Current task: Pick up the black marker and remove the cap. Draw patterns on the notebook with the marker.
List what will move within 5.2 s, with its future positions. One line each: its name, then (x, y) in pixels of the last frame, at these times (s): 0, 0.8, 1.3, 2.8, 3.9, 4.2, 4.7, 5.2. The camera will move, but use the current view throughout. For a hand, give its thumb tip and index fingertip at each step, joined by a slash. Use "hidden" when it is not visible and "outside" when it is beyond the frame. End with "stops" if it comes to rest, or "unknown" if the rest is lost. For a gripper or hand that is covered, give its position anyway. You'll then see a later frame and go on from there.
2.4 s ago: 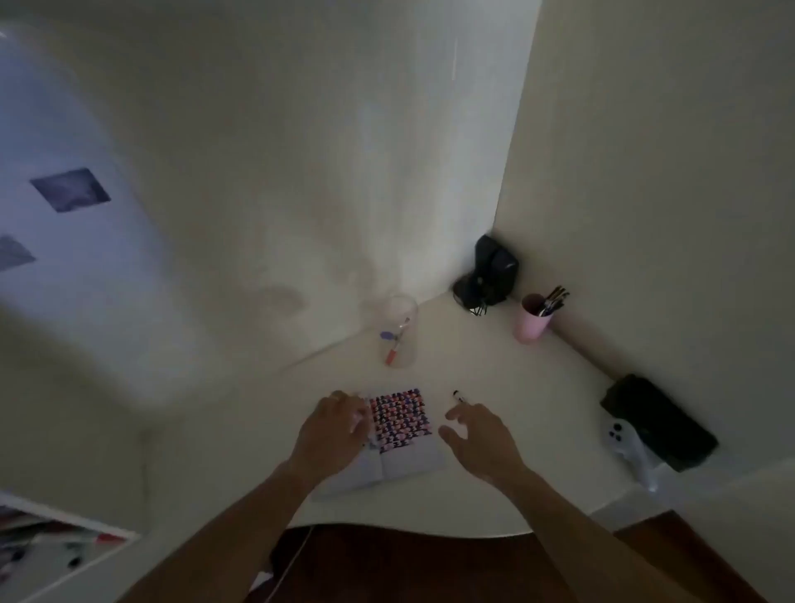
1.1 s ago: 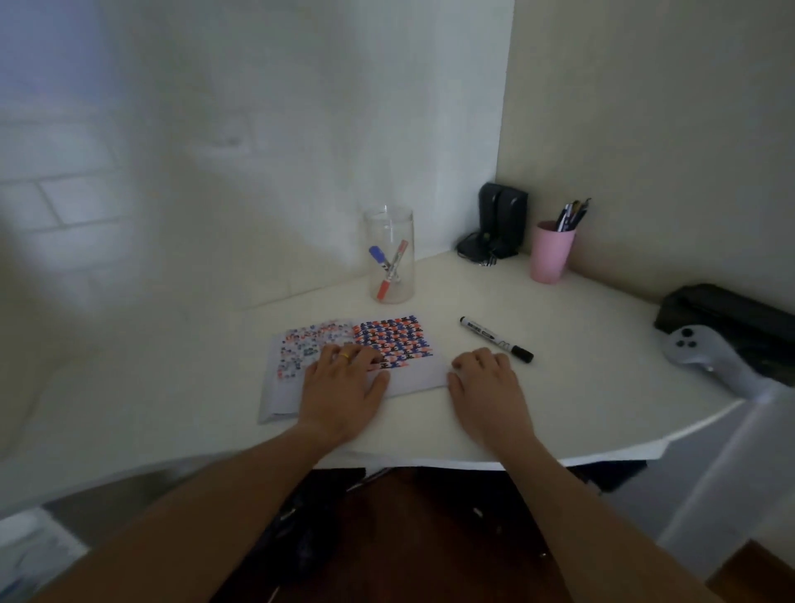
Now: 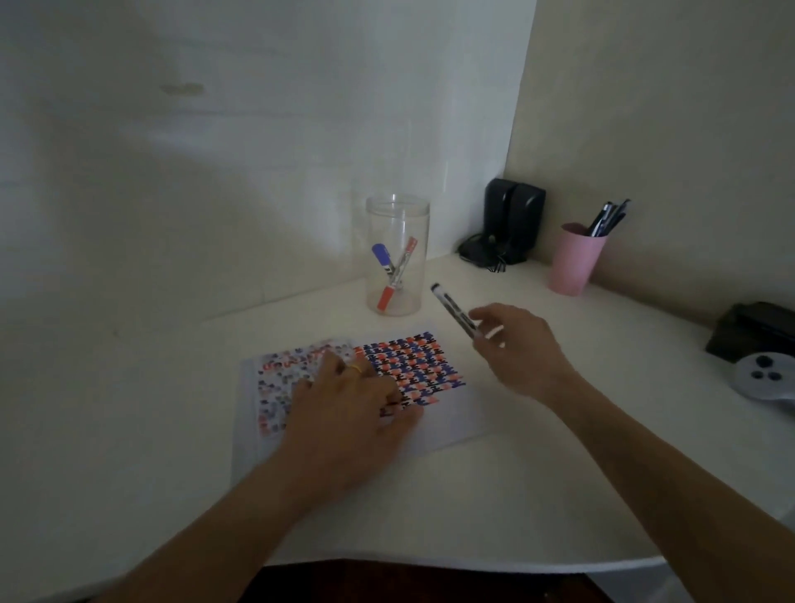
black marker with white barrel: (462, 318) (458, 316) (464, 314) (494, 325) (503, 358) stops
black marker cap: hidden (406, 341) hidden (395, 351) stops
left hand: (417, 403)/(389, 402) (425, 348)/(411, 333) (421, 325)/(406, 364) (412, 357)/(406, 344) (400, 340)/(379, 365) stops
right hand: (481, 335)/(471, 315) (429, 323)/(424, 329) (433, 311)/(435, 337) (453, 342)/(451, 345) (453, 377)/(455, 380) stops

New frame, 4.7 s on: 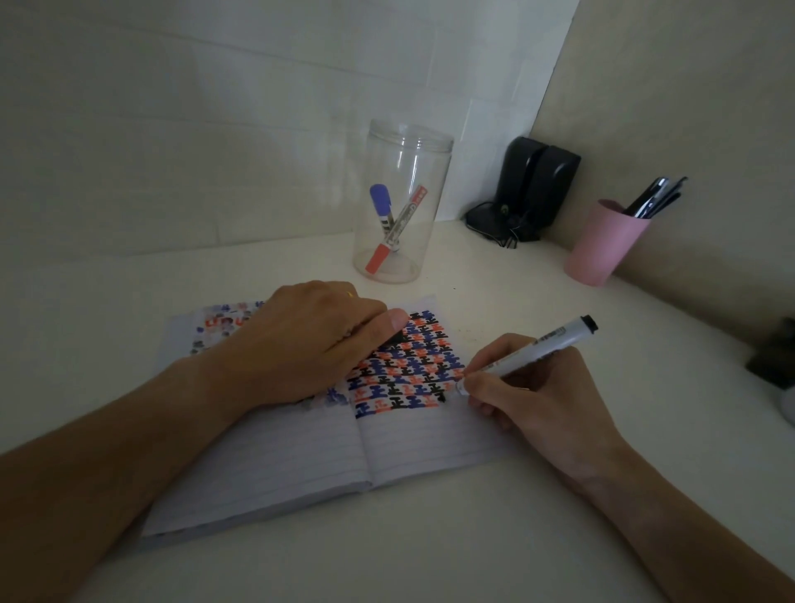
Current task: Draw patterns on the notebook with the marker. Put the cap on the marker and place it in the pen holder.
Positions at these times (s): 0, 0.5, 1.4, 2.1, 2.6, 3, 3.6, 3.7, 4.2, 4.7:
black marker with white barrel: (523, 357) (528, 353) (495, 287) (473, 284) (466, 278) (462, 282) (456, 294) (456, 295) (439, 333) (468, 38)
black marker cap: (395, 338) (393, 337) (390, 305) (369, 277) (372, 272) (377, 278) (379, 298) (377, 300) (395, 275) outside
left hand: (400, 311)/(366, 344) (399, 310)/(367, 345) (406, 302)/(387, 307) (366, 286)/(364, 269) (366, 279)/(369, 260) (373, 280)/(376, 262) (369, 278)/(362, 295) (365, 294)/(363, 280) (353, 250)/(333, 271) (327, 262)/(306, 266)
right hand: (462, 380)/(469, 382) (469, 380)/(475, 383) (470, 284)/(451, 290) (476, 278)/(458, 275) (473, 272)/(455, 268) (465, 278)/(448, 271) (463, 293)/(437, 289) (458, 296)/(433, 289) (427, 335)/(422, 304) (493, 33)/outside

